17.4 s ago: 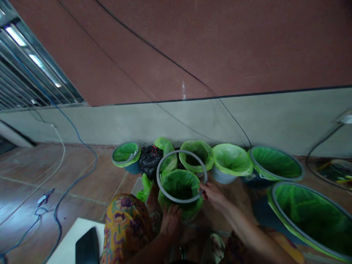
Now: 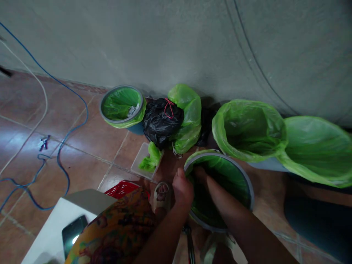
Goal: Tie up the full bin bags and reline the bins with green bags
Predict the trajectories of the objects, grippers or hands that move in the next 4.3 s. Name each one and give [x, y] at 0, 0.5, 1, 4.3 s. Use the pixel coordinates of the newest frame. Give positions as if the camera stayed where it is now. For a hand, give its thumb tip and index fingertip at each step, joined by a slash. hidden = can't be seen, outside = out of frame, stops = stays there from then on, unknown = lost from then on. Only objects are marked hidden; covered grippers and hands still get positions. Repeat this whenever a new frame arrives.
grey plastic bin rim ring: [219, 192] [219, 192] [217, 190] [330, 231]
bin lined with a green bag: [219, 193] [219, 192] [217, 192] [324, 232]
left hand: [182, 180]/[185, 175] [183, 179]/[187, 174] [183, 179]/[186, 174] [264, 216]/[251, 197]

